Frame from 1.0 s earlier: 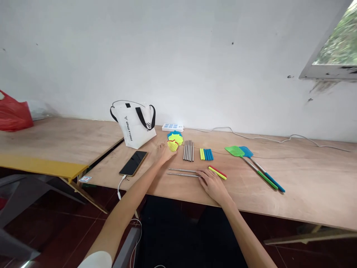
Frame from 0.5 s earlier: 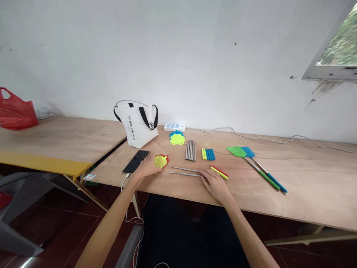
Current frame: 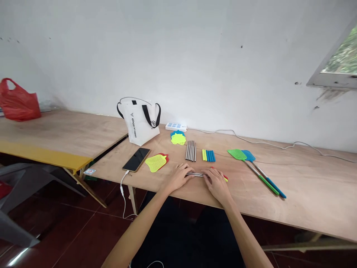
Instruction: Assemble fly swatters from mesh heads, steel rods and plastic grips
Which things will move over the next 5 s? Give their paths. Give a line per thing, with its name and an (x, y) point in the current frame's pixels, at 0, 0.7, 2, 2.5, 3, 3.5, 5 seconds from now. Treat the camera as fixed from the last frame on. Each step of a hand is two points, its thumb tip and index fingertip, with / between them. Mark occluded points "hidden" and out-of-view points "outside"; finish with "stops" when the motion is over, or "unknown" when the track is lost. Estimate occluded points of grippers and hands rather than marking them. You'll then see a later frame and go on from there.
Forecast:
yellow plastic grip: (225, 179) (216, 174) (204, 175) (204, 175) (204, 175) (202, 178) (203, 178)
red plastic grip: (225, 176) (225, 176) (218, 170) (214, 170) (209, 172) (204, 176) (203, 174)
right hand: (205, 175)/(201, 173) (215, 172)/(215, 173) (219, 171)/(217, 168) (217, 171)/(214, 171) (213, 171)/(210, 173) (205, 176)/(202, 176) (205, 177)/(205, 178)

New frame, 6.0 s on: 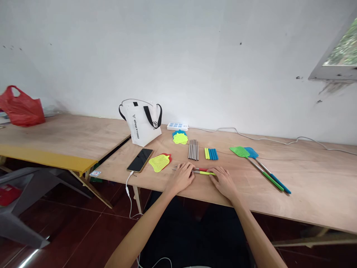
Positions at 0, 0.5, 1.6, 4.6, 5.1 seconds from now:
steel rod: (195, 172) (196, 172) (195, 172) (186, 171) (186, 171)
right hand: (211, 174)/(206, 172) (211, 174)/(207, 173) (219, 176)/(213, 170) (221, 172)/(216, 174) (226, 174)/(227, 178)

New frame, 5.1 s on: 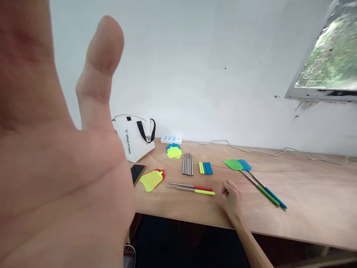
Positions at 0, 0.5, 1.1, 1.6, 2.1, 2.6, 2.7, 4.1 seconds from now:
yellow mesh swatter head: (151, 180) (151, 180) (151, 180) (151, 180) (151, 180) (151, 180) (151, 180) (165, 171)
steel rod: (181, 188) (181, 188) (188, 189) (189, 190) (188, 189) (184, 192) (183, 191) (192, 175)
yellow plastic grip: (205, 192) (205, 192) (203, 192) (204, 194) (203, 193) (204, 191) (204, 191) (212, 182)
right hand: (222, 190)/(224, 196) (222, 194)/(220, 197) (207, 191)/(204, 194) (204, 193)/(201, 192) (205, 193)/(201, 192) (206, 192)/(202, 191) (205, 192)/(202, 192) (214, 184)/(212, 185)

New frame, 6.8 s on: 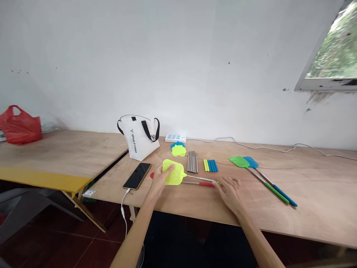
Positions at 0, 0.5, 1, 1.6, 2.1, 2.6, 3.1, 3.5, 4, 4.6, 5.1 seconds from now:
yellow mesh swatter head: (173, 172) (186, 179) (187, 180) (165, 186) (165, 190) (171, 184) stops
red mesh swatter head: (153, 176) (153, 176) (153, 176) (153, 176) (153, 176) (164, 172) (160, 178) (158, 173) (164, 167) (170, 168) (172, 168)
steel rod: (200, 178) (207, 186) (208, 187) (192, 188) (191, 188) (195, 187) (197, 184) stops
steel rod: (189, 182) (189, 182) (189, 182) (189, 182) (189, 182) (193, 184) (195, 181) (199, 175) (200, 171) (197, 175) (198, 175)
yellow plastic grip: (222, 183) (246, 194) (241, 199) (210, 190) (210, 189) (217, 189) stops
red plastic grip: (208, 184) (208, 184) (208, 184) (208, 184) (208, 184) (212, 186) (212, 184) (217, 181) stops
left hand: (176, 165)/(175, 165) (190, 173)/(186, 173) (190, 174)/(187, 173) (169, 178)/(166, 176) (164, 175)/(162, 171) (161, 173)/(160, 170) (162, 178)/(160, 169) (156, 171)/(155, 161) (167, 160)/(166, 161) (171, 162)/(170, 161) (172, 162)/(171, 161)
right hand: (214, 183)/(215, 185) (209, 187)/(205, 188) (206, 187)/(201, 188) (204, 190)/(201, 187) (206, 187)/(205, 183) (212, 185)/(213, 187) (213, 184)/(214, 187) (217, 182)/(212, 181) (218, 181)/(211, 178) (216, 182)/(209, 181) (217, 183)/(209, 181)

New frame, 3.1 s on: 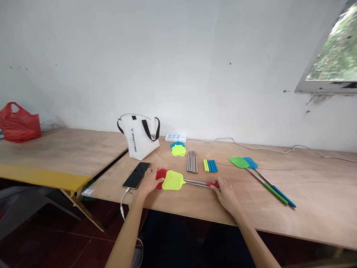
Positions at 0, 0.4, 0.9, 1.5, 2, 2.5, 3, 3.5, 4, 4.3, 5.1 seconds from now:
red mesh swatter head: (161, 177) (159, 172) (166, 166) (172, 168) (173, 168) (179, 170) (186, 181) (187, 183) (169, 176) (172, 185) (174, 180)
steel rod: (195, 181) (199, 175) (200, 171) (197, 175) (198, 175) (201, 178) (205, 189) (205, 189) (196, 181) (199, 188) (197, 183)
red plastic grip: (213, 184) (217, 181) (216, 180) (215, 181) (215, 181) (227, 189) (239, 197) (237, 198) (218, 186) (222, 192) (217, 187)
left hand: (162, 178)/(160, 168) (155, 171)/(155, 161) (167, 160)/(166, 160) (171, 162)/(170, 161) (172, 161)/(171, 161) (178, 165)/(178, 164) (189, 174)/(187, 175) (191, 177)/(188, 181) (173, 168)/(169, 167) (176, 176)/(172, 174) (169, 173)/(172, 172)
right hand: (213, 185)/(214, 187) (217, 182)/(212, 181) (218, 181)/(210, 178) (216, 182)/(209, 181) (217, 183)/(209, 181) (210, 185)/(210, 182) (207, 189)/(205, 188) (206, 191)/(203, 191) (216, 186)/(214, 185) (220, 192)/(219, 192) (224, 182)/(222, 183)

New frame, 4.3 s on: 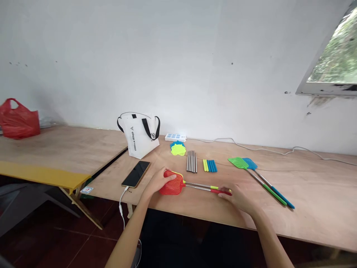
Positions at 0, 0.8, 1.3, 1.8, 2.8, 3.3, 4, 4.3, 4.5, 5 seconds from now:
red plastic grip: (221, 192) (216, 187) stops
left hand: (176, 175)/(171, 174) (169, 172)/(172, 171) (168, 174)/(172, 171) (168, 174)/(171, 171) (166, 172)/(167, 170) stops
right hand: (219, 192)/(218, 192) (223, 182)/(221, 183) (230, 183)/(226, 183) stops

